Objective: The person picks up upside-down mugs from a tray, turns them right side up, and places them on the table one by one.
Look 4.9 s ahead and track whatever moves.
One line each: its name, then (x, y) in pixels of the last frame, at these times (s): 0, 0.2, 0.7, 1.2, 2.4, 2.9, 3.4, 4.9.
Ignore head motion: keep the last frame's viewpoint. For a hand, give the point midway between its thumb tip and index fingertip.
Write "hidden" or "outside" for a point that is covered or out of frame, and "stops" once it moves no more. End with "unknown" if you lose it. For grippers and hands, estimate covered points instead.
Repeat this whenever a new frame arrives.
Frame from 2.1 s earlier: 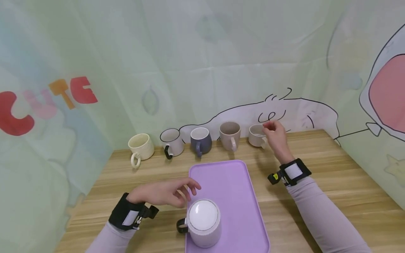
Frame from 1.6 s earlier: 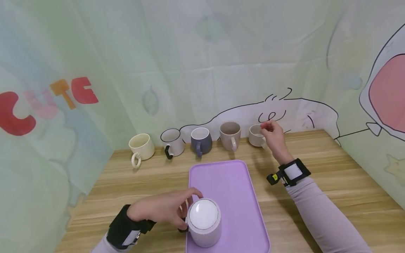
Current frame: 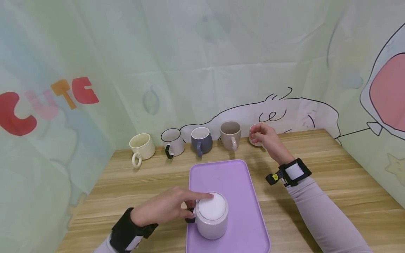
white ribbed mug with black handle: (211, 215) (213, 213) (217, 206) (213, 169) (212, 121) (212, 119) (211, 119) (205, 124)
left hand: (196, 206) (196, 205) (197, 198) (191, 169) (190, 132) (191, 130) (191, 130) (197, 137)
right hand: (243, 132) (243, 132) (243, 133) (241, 132) (228, 137) (222, 138) (213, 140) (215, 137)

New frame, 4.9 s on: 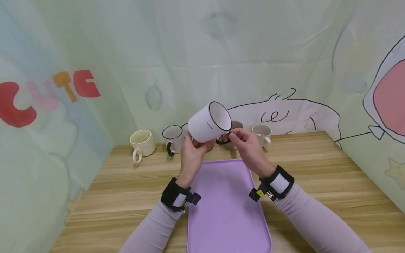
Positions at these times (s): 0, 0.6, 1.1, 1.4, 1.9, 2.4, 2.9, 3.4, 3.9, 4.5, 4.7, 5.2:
white ribbed mug with black handle: (209, 122) (211, 124) (210, 133) (213, 136) (223, 138) (236, 129) (258, 119) (276, 117) (291, 121) (292, 130) stops
left hand: (200, 135) (203, 137) (201, 148) (198, 155) (187, 168) stops
right hand: (219, 135) (222, 136) (224, 137) (225, 136) (231, 133) (244, 126) (265, 118) (281, 117) (291, 122) (292, 131) (291, 132) (290, 134)

